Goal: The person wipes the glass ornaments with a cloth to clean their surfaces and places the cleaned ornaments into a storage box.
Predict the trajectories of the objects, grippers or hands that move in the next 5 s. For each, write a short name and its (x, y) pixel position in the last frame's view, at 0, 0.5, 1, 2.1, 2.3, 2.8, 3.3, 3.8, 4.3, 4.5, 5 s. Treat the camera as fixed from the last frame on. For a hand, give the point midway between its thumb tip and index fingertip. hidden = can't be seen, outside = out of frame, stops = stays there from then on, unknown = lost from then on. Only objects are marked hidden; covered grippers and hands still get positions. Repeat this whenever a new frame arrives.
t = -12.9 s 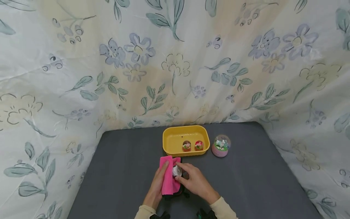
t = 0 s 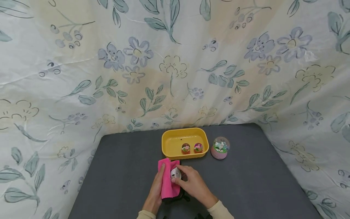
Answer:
pink cloth with black backing: (169, 179) (169, 179) (169, 179) (170, 180) (169, 179) (169, 181) (169, 185) stops
small snow globe with white base and red figure: (178, 175) (179, 171) (183, 168) (178, 175) (177, 175) (177, 177) (178, 181) stops
left hand: (169, 163) (167, 162) (167, 163) (169, 165) (168, 164) (170, 165) (171, 170) (172, 172) stops
right hand: (175, 174) (177, 169) (185, 163) (176, 174) (175, 174) (176, 177) (177, 181) stops

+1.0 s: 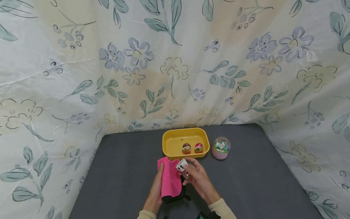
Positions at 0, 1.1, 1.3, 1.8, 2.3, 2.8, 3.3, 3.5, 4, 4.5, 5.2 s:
pink cloth with black backing: (170, 179) (171, 180) (170, 179) (170, 181) (170, 185) (169, 186) stops
small snow globe with white base and red figure: (184, 168) (179, 175) (178, 176) (179, 177) (180, 181) stops
left hand: (168, 163) (170, 165) (169, 165) (171, 165) (172, 170) (173, 172) (171, 174) stops
right hand: (186, 163) (177, 174) (176, 174) (177, 177) (178, 181) (178, 183) stops

